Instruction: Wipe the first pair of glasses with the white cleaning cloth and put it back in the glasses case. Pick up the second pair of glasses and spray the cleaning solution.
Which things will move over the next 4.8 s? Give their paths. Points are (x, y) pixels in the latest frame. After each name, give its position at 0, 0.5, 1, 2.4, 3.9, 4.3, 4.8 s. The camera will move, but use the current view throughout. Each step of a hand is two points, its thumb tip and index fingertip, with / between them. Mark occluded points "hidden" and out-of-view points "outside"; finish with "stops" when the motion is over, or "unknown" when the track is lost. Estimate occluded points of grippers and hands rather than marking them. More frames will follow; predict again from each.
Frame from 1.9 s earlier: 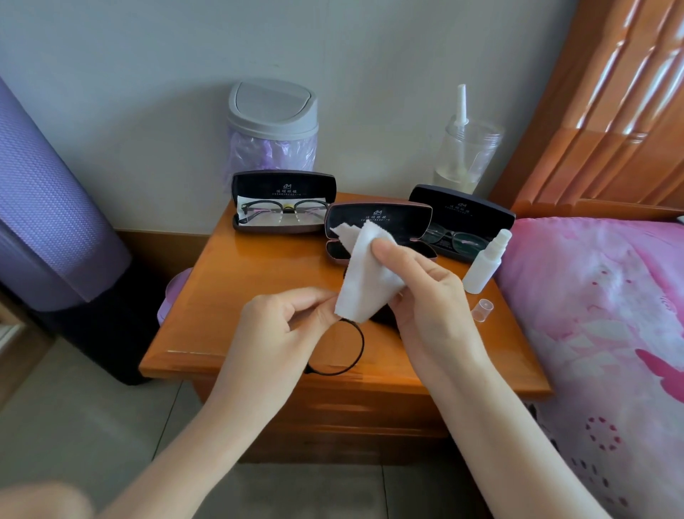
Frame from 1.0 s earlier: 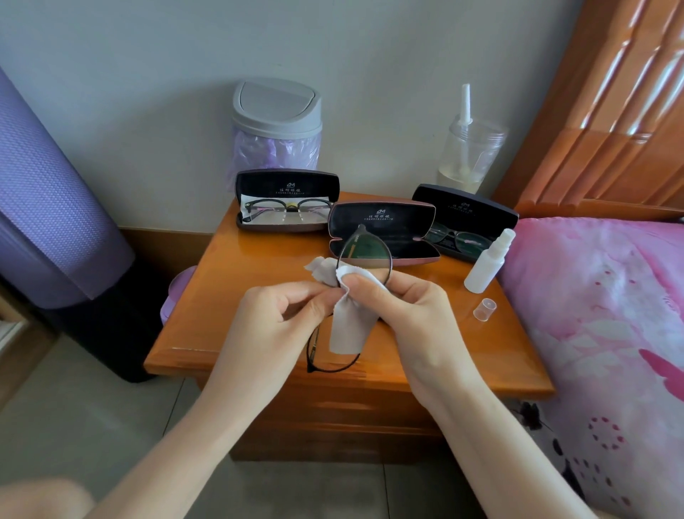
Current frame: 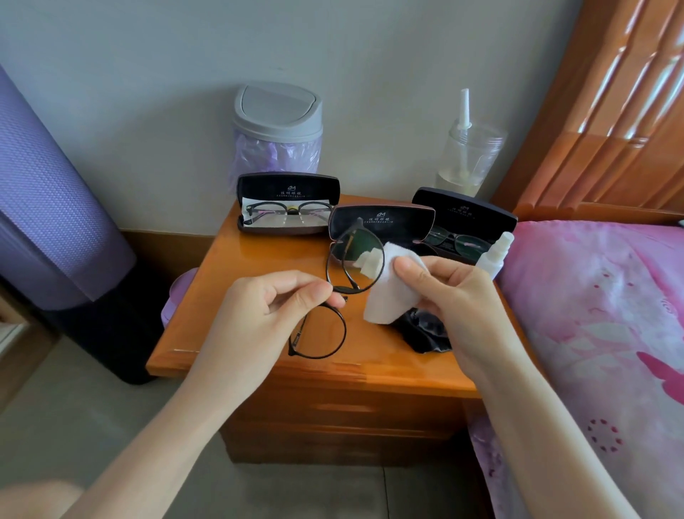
round black-framed glasses: (337, 294) (317, 290) (323, 262) (374, 268) (389, 234) stops
white cleaning cloth: (391, 285) (366, 339) stops
left hand: (333, 283)/(351, 299) (319, 278)/(320, 289) (330, 258)/(334, 261) (310, 255)/(331, 256) (301, 249)/(312, 241) (290, 209)/(293, 191) (285, 201)/(291, 200)
right hand: (399, 262)/(387, 268) (407, 224)/(383, 206) (402, 240)/(384, 229) (373, 281)/(364, 255) (381, 248)/(371, 229) (367, 256)/(357, 241) (384, 249)/(373, 235)

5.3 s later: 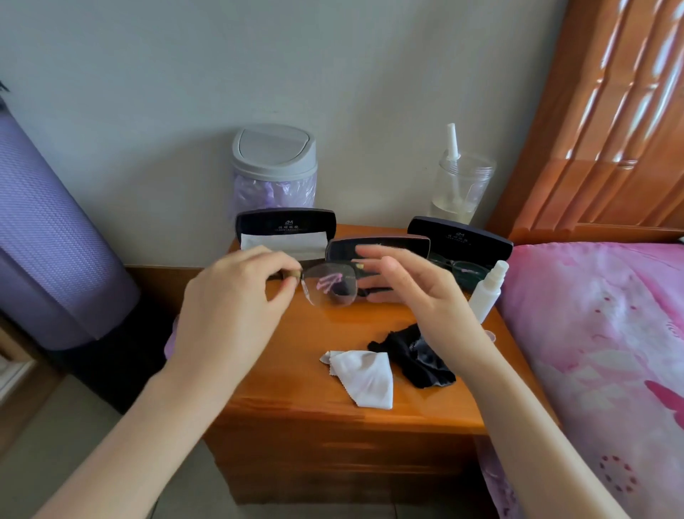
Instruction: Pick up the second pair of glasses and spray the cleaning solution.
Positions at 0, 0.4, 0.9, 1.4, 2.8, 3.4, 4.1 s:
black and gold browline glasses: (302, 279) (314, 308) (333, 285) (335, 283) (338, 286) (320, 275) (315, 274)
small white spray bottle: (487, 292) (487, 292) (487, 292) (487, 292) (485, 295) (442, 285) (430, 299)
left hand: (289, 279)/(297, 273) (302, 306)/(310, 294) (316, 315)/(297, 249) (321, 328)/(299, 258) (320, 327)/(309, 259) (302, 316)/(289, 248) (298, 312)/(283, 246)
right hand: (383, 261)/(358, 247) (372, 298)/(357, 288) (402, 281)/(386, 272) (406, 264)/(389, 271) (475, 285)/(500, 266) (440, 253)/(416, 215) (398, 288)/(402, 214)

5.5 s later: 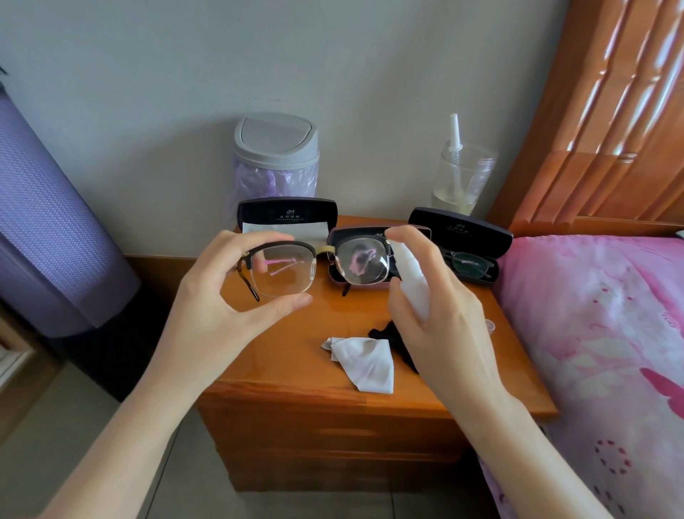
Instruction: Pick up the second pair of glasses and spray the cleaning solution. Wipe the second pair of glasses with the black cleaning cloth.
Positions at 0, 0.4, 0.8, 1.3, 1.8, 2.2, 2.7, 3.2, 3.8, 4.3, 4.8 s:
black and gold browline glasses: (324, 262) (325, 263) (338, 280) (333, 280) (344, 273) (326, 264) (325, 265) (327, 267) (328, 268) (329, 270) (330, 276)
small white spray bottle: (411, 278) (416, 275) (359, 306) (354, 311) (476, 251) (490, 286) stops
black cleaning cloth: (394, 341) (394, 341) (394, 341) (394, 341) (394, 341) (394, 341) (394, 341) (414, 341) (416, 342) (416, 340) (374, 301)
left hand: (307, 299)/(290, 235) (312, 302)/(294, 236) (343, 310)/(322, 251) (339, 311)/(323, 249) (334, 310)/(314, 250) (313, 302)/(291, 239) (312, 304)/(290, 240) (315, 305)/(294, 241) (316, 306)/(293, 242) (320, 306)/(297, 244) (329, 315)/(294, 265)
right hand: (397, 286)/(387, 232) (401, 281)/(395, 226) (351, 305)/(336, 245) (340, 307)/(325, 249) (470, 245)/(499, 187) (478, 277)/(499, 236) (474, 268)/(514, 224) (414, 330)/(427, 334) (408, 337)/(424, 340) (424, 316)/(428, 324) (426, 254)/(401, 251)

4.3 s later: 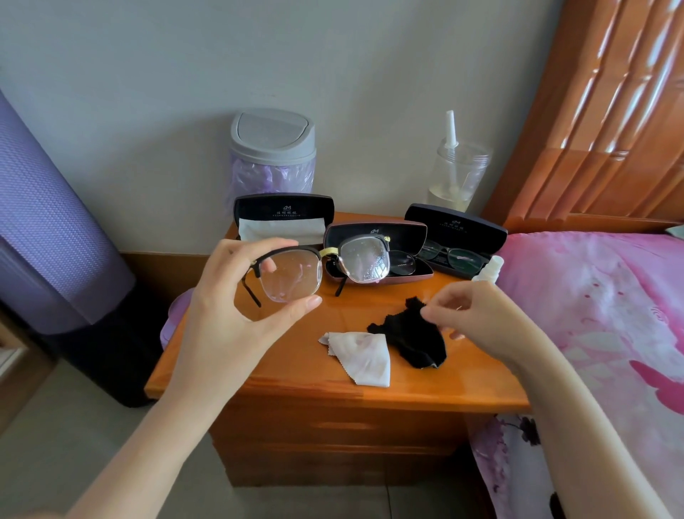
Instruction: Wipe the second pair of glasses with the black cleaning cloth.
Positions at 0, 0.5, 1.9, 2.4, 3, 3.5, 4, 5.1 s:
black and gold browline glasses: (327, 264) (328, 270) (335, 289) (319, 300) (330, 304) (335, 313) (333, 311) (329, 305)
black cleaning cloth: (413, 334) (371, 294) (370, 301) (345, 290) (348, 283) (352, 297) (353, 301) (343, 299)
left hand: (318, 300)/(294, 238) (326, 309)/(292, 260) (332, 295)/(342, 303) (299, 258)/(327, 254) (329, 288)/(352, 286) (340, 308)/(365, 300) (330, 300)/(354, 304) (319, 295)/(344, 291)
right hand: (419, 311)/(424, 318) (422, 249)/(398, 246) (382, 256)/(373, 215) (357, 273)/(367, 227) (344, 279)/(372, 222) (341, 278)/(332, 271) (333, 304)/(331, 283) (331, 309)/(328, 281)

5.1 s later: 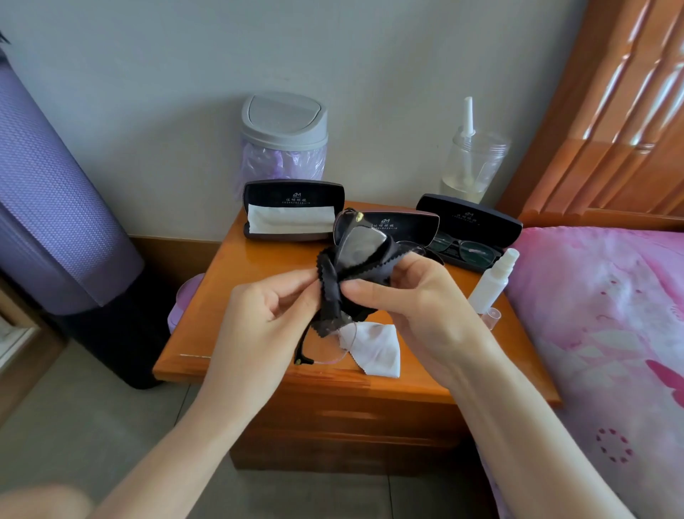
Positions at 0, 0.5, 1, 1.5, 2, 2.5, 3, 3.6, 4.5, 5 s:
black and gold browline glasses: (341, 291) (346, 296) (342, 289) (341, 285) (343, 289) (346, 293) (358, 276) (343, 276) (308, 248) (319, 257)
black cleaning cloth: (359, 282) (362, 281) (365, 277) (363, 277) (370, 276) (365, 282) (377, 266) (385, 268) (315, 322) (325, 318)
left hand: (331, 281)/(356, 277) (339, 291)/(362, 277) (334, 278)/(353, 263) (328, 280)/(349, 269) (322, 277)/(344, 267) (333, 286)/(351, 271) (294, 261)/(313, 243) (325, 278)/(347, 278) (292, 266)/(322, 261) (302, 274)/(334, 268)
right hand: (343, 296)/(339, 267) (344, 243)/(336, 247) (385, 232)/(349, 244) (351, 288)/(339, 265) (357, 278)/(350, 264) (340, 286)/(346, 260) (387, 255)/(368, 241) (369, 257)/(356, 246) (307, 324)/(295, 297) (299, 326)/(309, 306)

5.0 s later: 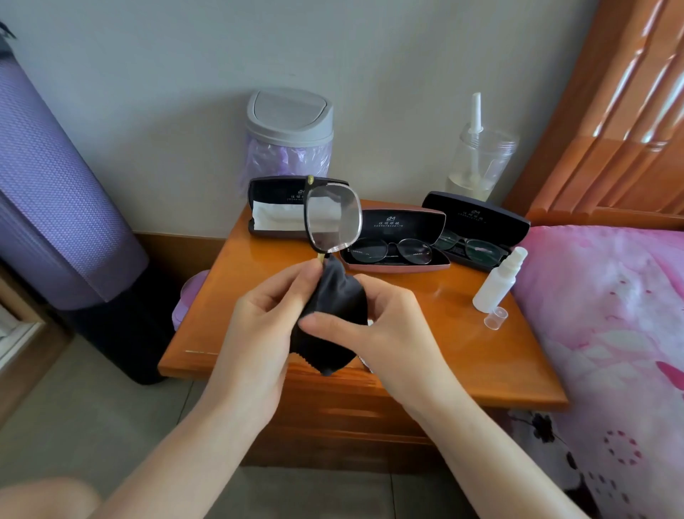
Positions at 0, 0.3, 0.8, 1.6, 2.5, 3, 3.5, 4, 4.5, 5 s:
black and gold browline glasses: (326, 254) (318, 245) (329, 251) (337, 254) (287, 235) (323, 247) (298, 243) (323, 255) (284, 245) (292, 246)
left hand: (309, 271)/(341, 265) (308, 261)/(339, 253) (320, 272)/(345, 259) (322, 273)/(355, 268) (281, 249)/(309, 232) (312, 271)/(342, 260) (289, 257)/(315, 247) (313, 268)/(338, 269) (271, 251)/(298, 246) (280, 259)/(309, 254)
right hand: (305, 323)/(315, 303) (338, 286)/(316, 296) (342, 286)/(325, 285) (328, 307)/(323, 291) (323, 304)/(308, 306) (327, 300)/(313, 281) (311, 321)/(303, 309) (344, 288)/(317, 288) (335, 294)/(308, 308) (323, 306)/(304, 302)

